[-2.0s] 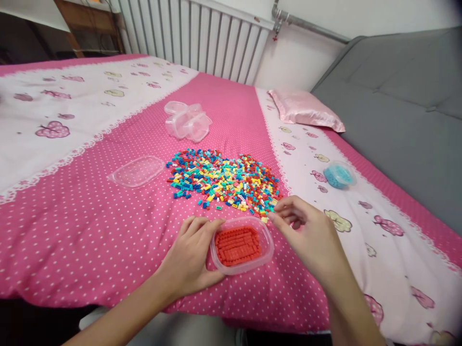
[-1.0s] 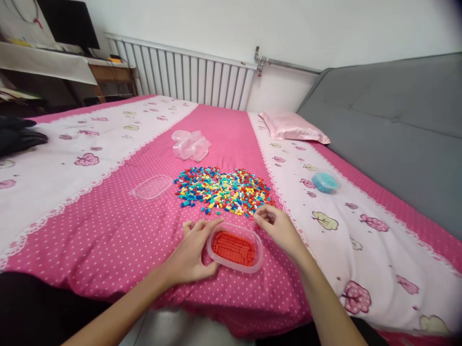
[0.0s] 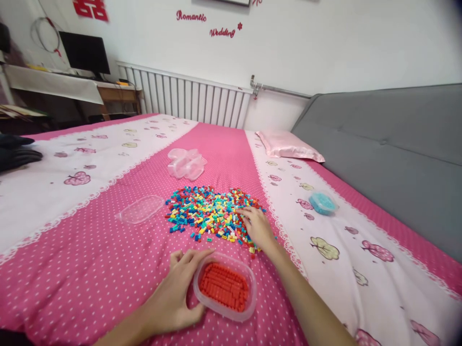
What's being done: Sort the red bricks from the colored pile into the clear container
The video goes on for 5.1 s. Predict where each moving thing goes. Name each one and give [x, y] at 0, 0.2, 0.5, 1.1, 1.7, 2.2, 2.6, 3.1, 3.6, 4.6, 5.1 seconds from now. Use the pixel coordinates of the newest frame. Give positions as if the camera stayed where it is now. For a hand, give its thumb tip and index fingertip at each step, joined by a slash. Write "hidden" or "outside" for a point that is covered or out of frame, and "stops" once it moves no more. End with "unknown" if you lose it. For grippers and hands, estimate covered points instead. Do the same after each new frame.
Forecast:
small red brick: hidden hidden hidden hidden hidden hidden hidden [219, 236] [215, 265] hidden hidden
left hand: [196, 296]/[214, 255] [195, 296]/[213, 253] [198, 295]/[216, 253] [199, 294]/[217, 255] [199, 297]/[217, 255] [200, 298]/[218, 256] [201, 302]/[218, 260] [204, 302]/[219, 258] stops
right hand: [246, 217]/[236, 212] [244, 220]/[238, 217] [251, 211]/[244, 204] [250, 213]/[246, 212] [248, 216]/[246, 216] [246, 216]/[243, 215] [244, 217]/[242, 216] [220, 234]/[221, 235] [222, 264]/[211, 268] [218, 281]/[207, 285] [218, 277]/[212, 279]

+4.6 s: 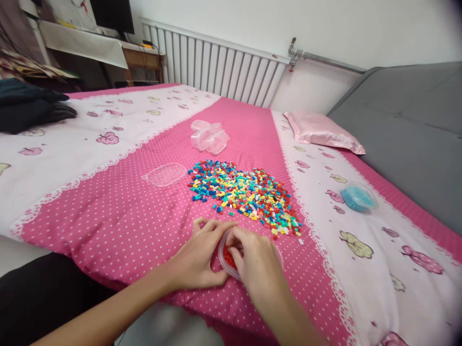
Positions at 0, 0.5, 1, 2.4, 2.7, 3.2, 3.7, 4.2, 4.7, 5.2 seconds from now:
clear container of red bricks: [237, 255] [236, 255] [237, 255] [241, 249] [236, 247] [224, 239] [221, 241] stops
small red brick: hidden hidden hidden hidden hidden hidden hidden hidden [195, 200] [207, 225]
left hand: [223, 268]/[240, 226] [224, 267]/[242, 227] [224, 268]/[241, 230] [218, 258]/[228, 220] [214, 254]/[224, 219] [193, 255]/[205, 210] [188, 190]/[186, 184] [183, 188]/[179, 186] [188, 198]/[188, 198] [202, 221]/[205, 223]
right hand: [237, 251]/[227, 252] [238, 247]/[233, 247] [233, 252]/[231, 248] [267, 210]/[264, 217] [261, 216]/[255, 223] [245, 222]/[239, 218] [244, 224]/[237, 220] [241, 229]/[233, 225] [252, 215]/[242, 210] [214, 232]/[205, 225]

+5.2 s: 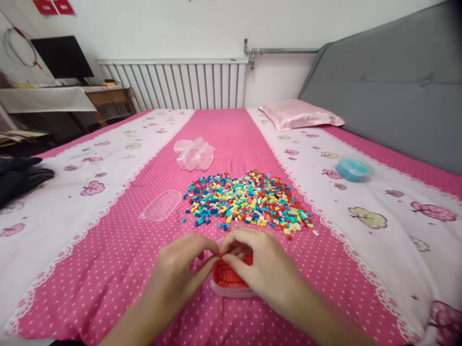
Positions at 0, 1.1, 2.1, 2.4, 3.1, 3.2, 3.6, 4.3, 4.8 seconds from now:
clear container of red bricks: [237, 273] [244, 274] [244, 275] [244, 275] [243, 275] [243, 275] [243, 275] [246, 269] [245, 264]
left hand: [213, 252]/[216, 254] [231, 296]/[234, 245] [227, 293]/[235, 243] [228, 293]/[235, 242] [225, 292]/[234, 242] [226, 291]/[235, 242] [229, 291]/[234, 241] [229, 293]/[229, 242] [225, 284]/[217, 242]
right hand: [228, 259]/[217, 257] [252, 278]/[237, 283] [250, 280]/[248, 297] [248, 279]/[247, 296] [245, 278]/[246, 301] [244, 279]/[243, 302] [251, 271]/[244, 295] [292, 216]/[279, 215] [291, 236]/[278, 237]

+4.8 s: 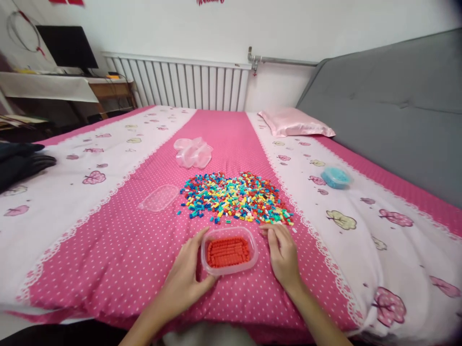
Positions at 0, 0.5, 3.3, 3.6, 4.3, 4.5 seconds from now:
clear container of red bricks: [230, 251] [228, 252] [233, 234] [229, 235] [217, 230] [222, 225]
right hand: [270, 229]/[260, 230] [267, 232]/[256, 230] [240, 254]/[256, 213] [241, 245]/[248, 209] [248, 184]/[242, 167] [249, 178]/[246, 175]

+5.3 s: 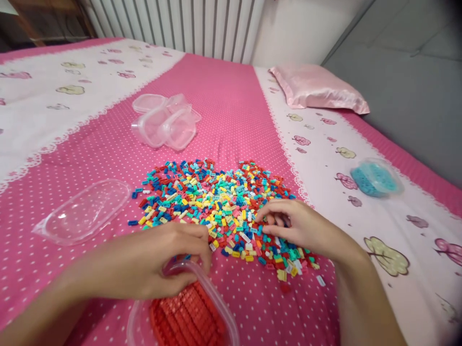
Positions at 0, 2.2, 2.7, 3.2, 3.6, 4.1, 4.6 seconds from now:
clear container of red bricks: [185, 312] [191, 317] [191, 317] [191, 317] [191, 317] [192, 313] [199, 304]
left hand: [181, 276]/[201, 288] [204, 177]/[196, 187] [198, 175]/[193, 184] [210, 191]/[206, 196] [187, 319]/[210, 257] [206, 295]/[229, 265] [201, 288]/[221, 254]

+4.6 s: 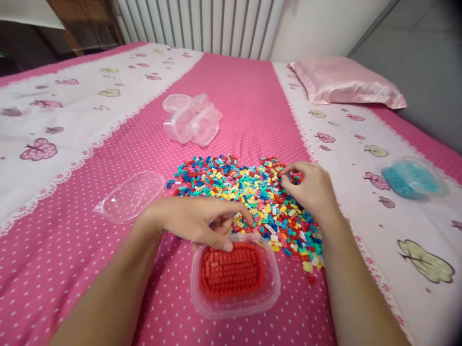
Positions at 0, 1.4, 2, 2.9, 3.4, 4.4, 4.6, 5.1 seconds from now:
clear container of red bricks: [235, 275] [232, 277] [232, 276] [225, 278] [224, 276] stops
left hand: [239, 260]/[252, 236] [229, 264]/[219, 236] [219, 255]/[219, 231] [217, 254]/[217, 233] [216, 253]/[215, 233] stops
right hand: [283, 178]/[281, 178] [247, 250]/[235, 258] [252, 250]/[242, 257] [241, 245]/[233, 260] [233, 247]/[228, 258] [230, 235]/[230, 255] [234, 237]/[229, 256] [235, 234]/[226, 254]

